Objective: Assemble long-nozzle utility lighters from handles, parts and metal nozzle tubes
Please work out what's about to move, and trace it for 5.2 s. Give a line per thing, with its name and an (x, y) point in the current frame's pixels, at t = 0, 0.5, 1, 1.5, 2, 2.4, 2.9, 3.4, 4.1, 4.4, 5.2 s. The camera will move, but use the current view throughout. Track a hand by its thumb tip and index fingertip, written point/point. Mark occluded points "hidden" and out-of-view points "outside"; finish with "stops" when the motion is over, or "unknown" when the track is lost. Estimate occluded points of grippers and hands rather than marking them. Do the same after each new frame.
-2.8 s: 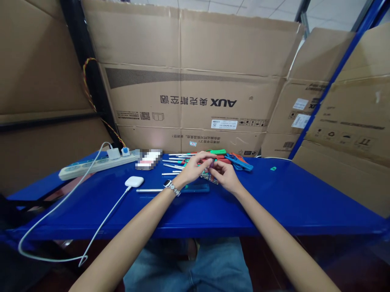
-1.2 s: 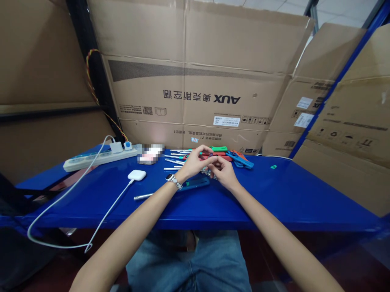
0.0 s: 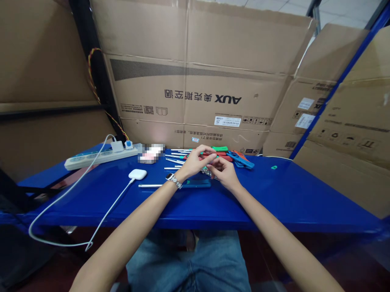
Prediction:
blue long-nozzle lighter: (186, 184) (186, 184) (186, 184) (186, 184) (186, 184) (186, 184) (186, 184) (186, 184) (185, 176) (196, 178) (211, 183)
green lighter collar: hidden hidden hidden hidden hidden hidden hidden hidden hidden (190, 185) (213, 192)
left hand: (216, 156)/(215, 154) (215, 156)/(219, 156) (217, 157)/(214, 155) (218, 157)/(213, 156) (206, 176)/(206, 177) (206, 179)/(207, 180) (204, 183)/(205, 182) (203, 182)/(204, 182) (205, 166)/(205, 165) (201, 148)/(200, 148) (205, 157)/(203, 162)
right hand: (206, 166)/(212, 168) (209, 165)/(208, 166) (206, 165)/(212, 165) (207, 165)/(210, 165) (213, 159)/(216, 163) (211, 162)/(216, 166) (214, 169)/(218, 175) (211, 171)/(218, 176) (202, 171)/(200, 165) (211, 158)/(207, 156) (205, 154)/(208, 158)

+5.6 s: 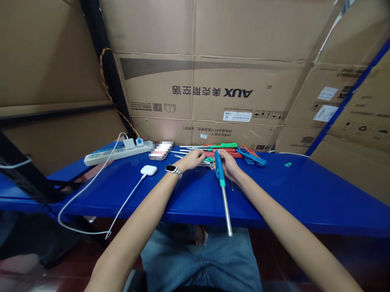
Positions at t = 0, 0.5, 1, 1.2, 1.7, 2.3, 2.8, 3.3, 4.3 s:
blue long-nozzle lighter: (221, 174) (225, 160) (215, 149) (216, 163) (215, 170) (219, 166) (220, 168) (217, 173) (216, 170)
green lighter collar: (222, 183) (222, 165) (208, 144) (212, 153) (213, 157) (214, 154) (211, 146) (198, 142) (195, 143)
left hand: (207, 155)/(202, 160) (206, 166)/(204, 164) (211, 142)/(210, 144) (215, 147)/(214, 152) (217, 147)/(221, 152) (218, 146)/(218, 155) (211, 141)/(211, 146) (197, 136)/(200, 144) (196, 138)/(194, 145)
right hand: (216, 150)/(217, 152) (234, 148)/(232, 149) (227, 154)/(229, 155) (215, 154)/(215, 158) (211, 157)/(210, 162) (213, 151)/(212, 159) (212, 153)/(210, 161) (207, 159)/(207, 166) (208, 160)/(206, 167)

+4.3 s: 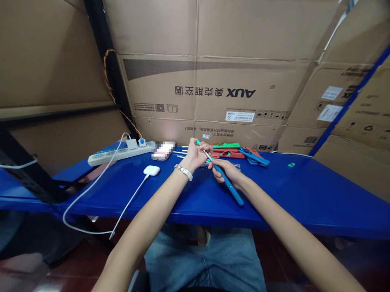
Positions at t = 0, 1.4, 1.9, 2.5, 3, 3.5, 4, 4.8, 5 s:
blue long-nozzle lighter: (219, 170) (220, 169) (219, 172) (227, 166) (227, 167) (222, 163) (219, 156) (214, 150) (214, 150)
left hand: (199, 138)/(197, 145) (201, 136)/(202, 140) (197, 137)/(194, 143) (202, 144)/(201, 144) (203, 156)/(205, 153) (229, 164)/(220, 159) (227, 160)/(223, 156) (216, 149)/(217, 150) (216, 150)/(216, 151)
right hand: (211, 160)/(209, 167) (211, 158)/(211, 166) (209, 161)/(210, 169) (220, 151)/(219, 158) (222, 151)/(219, 157) (221, 153)/(220, 148) (220, 150)/(217, 145) (215, 159)/(212, 146) (215, 160)/(213, 147)

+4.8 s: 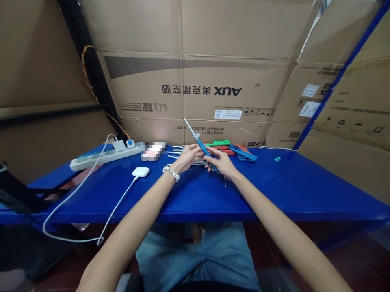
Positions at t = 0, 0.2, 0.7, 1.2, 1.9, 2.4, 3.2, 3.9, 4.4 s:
right hand: (204, 157)/(202, 145) (204, 158)/(202, 146) (203, 160)/(202, 147) (203, 160)/(201, 148) (202, 160)/(202, 151) (204, 157)/(201, 150) (202, 150)/(197, 149) (204, 150)/(200, 150) (206, 149)/(203, 149)

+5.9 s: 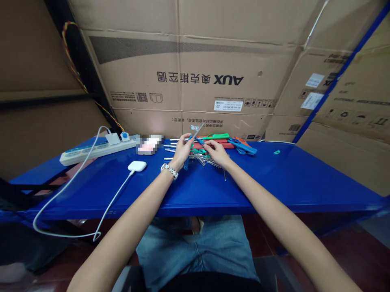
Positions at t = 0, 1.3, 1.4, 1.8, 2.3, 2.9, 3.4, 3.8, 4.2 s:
blue long-nozzle lighter: (189, 143) (183, 133) (182, 132) (184, 133) (189, 136) (191, 136) (195, 137) (183, 131) (182, 133)
blue lighter handle half-shell: (202, 143) (210, 146) (210, 145) (210, 152) (210, 157) (208, 159) (208, 160) (210, 158) (207, 154)
left hand: (194, 140)/(193, 135) (186, 128)/(183, 124) (184, 127)/(183, 123) (188, 129)/(186, 125) (192, 131)/(191, 128) (196, 133)/(194, 128) (200, 136)/(199, 128) (186, 128)/(183, 122) (186, 130)/(186, 125)
right hand: (202, 145)/(203, 147) (210, 152)/(211, 152) (208, 150)/(211, 152) (204, 151)/(207, 151) (195, 140)/(198, 149) (193, 146)/(196, 148) (193, 145)/(197, 149) (198, 146)/(199, 146) (198, 142)/(198, 147)

